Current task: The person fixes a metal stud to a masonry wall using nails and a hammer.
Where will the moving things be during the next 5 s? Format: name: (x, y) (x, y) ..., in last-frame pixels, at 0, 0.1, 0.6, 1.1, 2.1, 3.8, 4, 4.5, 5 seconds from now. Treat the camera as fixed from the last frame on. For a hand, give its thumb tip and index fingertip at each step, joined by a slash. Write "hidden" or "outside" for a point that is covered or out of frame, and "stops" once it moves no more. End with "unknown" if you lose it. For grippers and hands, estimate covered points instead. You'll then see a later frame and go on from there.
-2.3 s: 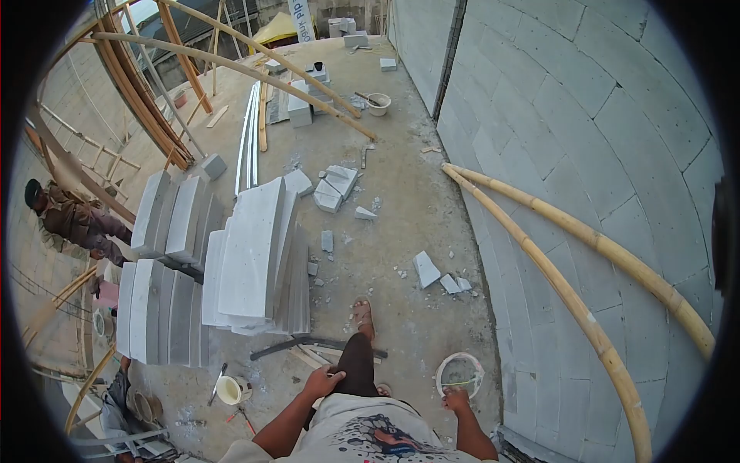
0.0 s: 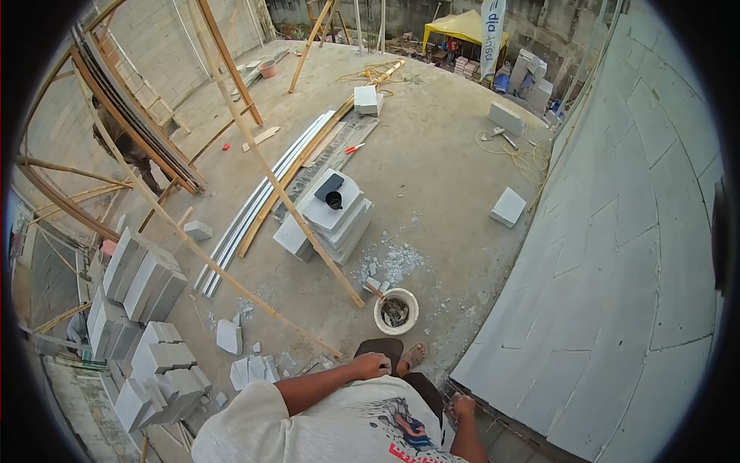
long silver metal stud: (251, 197) (251, 197) (251, 197) (251, 197) (251, 197) (273, 165) (270, 150) (303, 102) (343, 81)
left hand: (386, 373)/(386, 371) (409, 363)/(408, 362) (457, 275)/(452, 275) (450, 198)/(444, 205) (378, 89)/(382, 99) (367, 110)/(370, 114) (366, 108)/(367, 117) (316, 86)/(298, 85) (343, 47)/(336, 45)
right hand: (455, 395)/(453, 397) (479, 364)/(478, 365) (500, 291)/(499, 296) (498, 193)/(499, 198) (375, 90)/(378, 92) (303, 112)/(305, 111) (318, 93)/(318, 92) (359, 36)/(358, 34) outside

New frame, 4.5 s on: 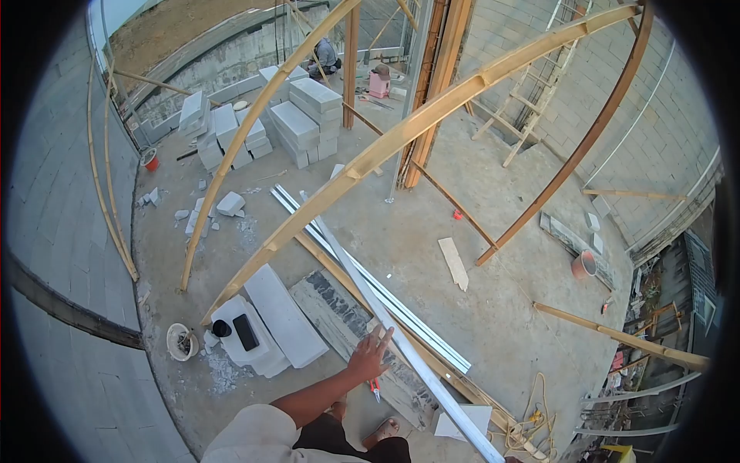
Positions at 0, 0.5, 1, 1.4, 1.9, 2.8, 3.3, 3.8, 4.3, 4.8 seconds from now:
long silver metal stud: (395, 336) (472, 412) (441, 265) (149, 345) (133, 434) (184, 425) (235, 423) (252, 398) (263, 382) (276, 343)
left hand: (389, 365)/(390, 332) (464, 434)/(474, 422) outside unknown

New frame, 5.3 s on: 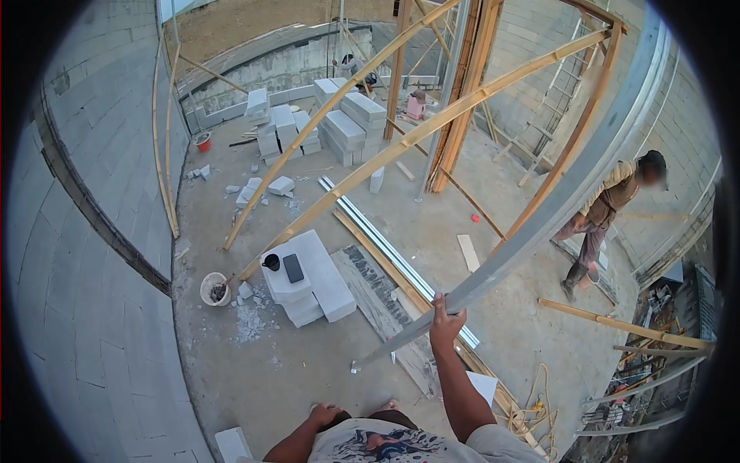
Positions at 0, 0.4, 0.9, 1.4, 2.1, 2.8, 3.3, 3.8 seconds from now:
long silver metal stud: (491, 272) (399, 304) (210, 284) (134, 224) (108, 202) (107, 199) (96, 205) (98, 213)
left hand: (341, 409)/(333, 409) (274, 414)/(270, 413) (233, 392)/(235, 392) (162, 284)/(145, 271) (116, 231)/(115, 226) (114, 220)/(114, 215) (105, 208)/(104, 205) (92, 215)/(97, 209)
right hand: (434, 296)/(439, 300) (353, 314)/(360, 320) (193, 287)/(209, 278) (122, 241)/(131, 237) (90, 209)/(97, 201) (94, 203)/(101, 196) (96, 207)/(100, 197) (95, 214)/(100, 205)

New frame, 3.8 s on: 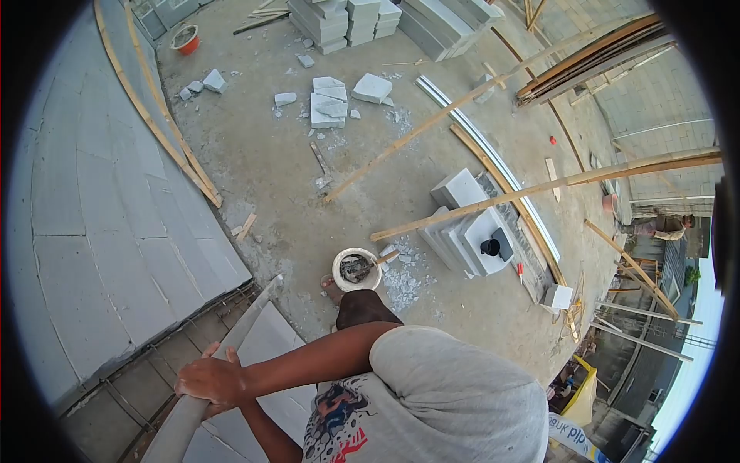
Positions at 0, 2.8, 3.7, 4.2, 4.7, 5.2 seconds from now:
long silver metal stud: (199, 399) (228, 314) (256, 335) (260, 365) (252, 309) (260, 310)
claw hammer with wooden handle: (377, 262) (377, 262) (366, 214) (371, 232) (351, 187) (394, 170)
left hand: (194, 420)/(179, 391) (207, 355)/(196, 338) (287, 311)/(286, 307) (310, 303)/(309, 302) (256, 322)/(252, 319) (251, 333)/(242, 323)
right hand: (197, 410)/(182, 383) (367, 316)/(375, 307) (328, 221)/(329, 220) (338, 230)/(338, 226) (313, 189)/(317, 190) (356, 190)/(363, 187)

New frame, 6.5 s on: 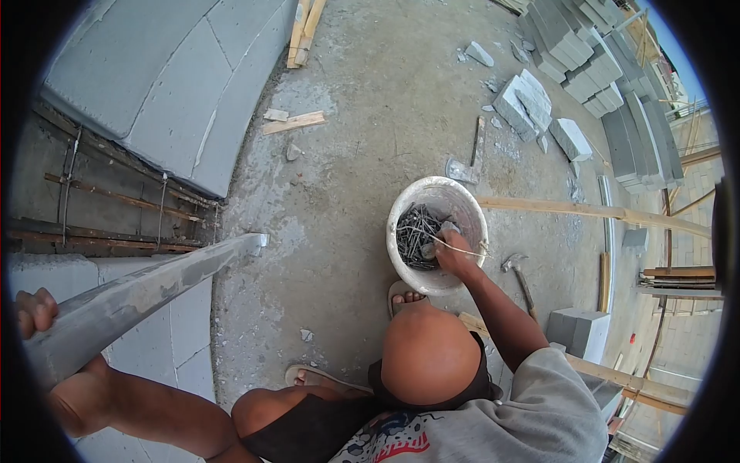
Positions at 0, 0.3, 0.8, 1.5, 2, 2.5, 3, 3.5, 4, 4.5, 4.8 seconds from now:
long silver metal stud: (75, 330) (76, 330) (74, 323) (63, 323) (57, 331) (118, 300) (78, 321) (120, 293) (157, 272) (42, 294) (25, 282)
white bucket of nails: (437, 235) (437, 235) (437, 235) (437, 235) (437, 235) (437, 235) (437, 235) (437, 235) (431, 245) (429, 245) (447, 252)
right hand: (438, 242)/(438, 243) (434, 242)/(435, 237) (428, 237)/(429, 236) (425, 240)/(422, 236) (420, 248)/(425, 248) (414, 263)/(421, 259) (435, 278)/(438, 262) unknown

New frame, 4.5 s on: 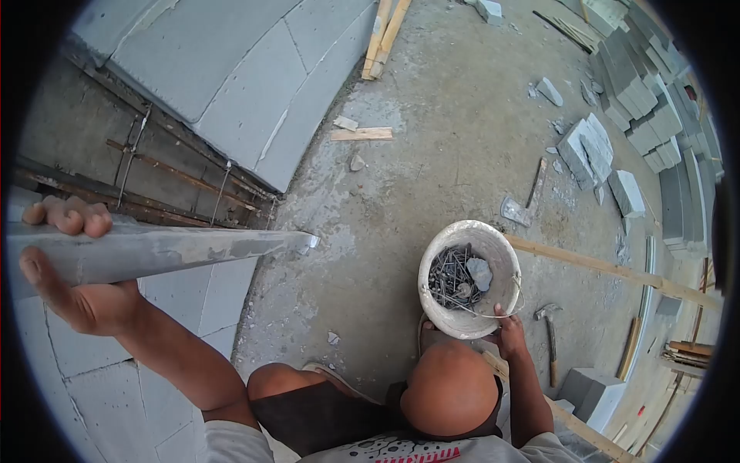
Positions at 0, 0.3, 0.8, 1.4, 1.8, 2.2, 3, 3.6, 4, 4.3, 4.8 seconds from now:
long silver metal stud: (92, 252) (77, 241) (83, 231) (97, 241) (108, 265) (112, 276) (102, 241) (116, 229) (106, 229) (106, 216) (132, 216)
white bucket of nails: (469, 279) (485, 290) (517, 313) stops
left hand: (36, 262)/(46, 205) (33, 247)/(50, 187) (33, 234)/(53, 178) (26, 270)/(50, 198) (36, 275)/(52, 267) (47, 276)/(56, 272) (45, 231)/(46, 219) unknown
right hand: (498, 306)/(494, 307) (508, 323)/(507, 316) (595, 311)/(600, 307) (304, 259)/(314, 240) (309, 253)/(314, 238) (314, 254)/(318, 239) (314, 253)/(320, 238) (328, 264)/(325, 245) (317, 282)/(312, 256) (319, 284)/(312, 257) (391, 279)/(397, 261)

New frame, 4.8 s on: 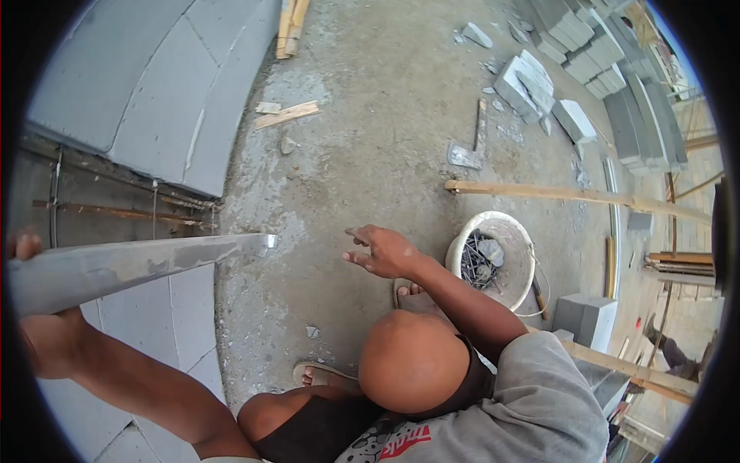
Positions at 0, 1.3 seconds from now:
long silver metal stud: (64, 275) (126, 265)
right hand: (351, 255)/(353, 236) (490, 272)/(489, 269)

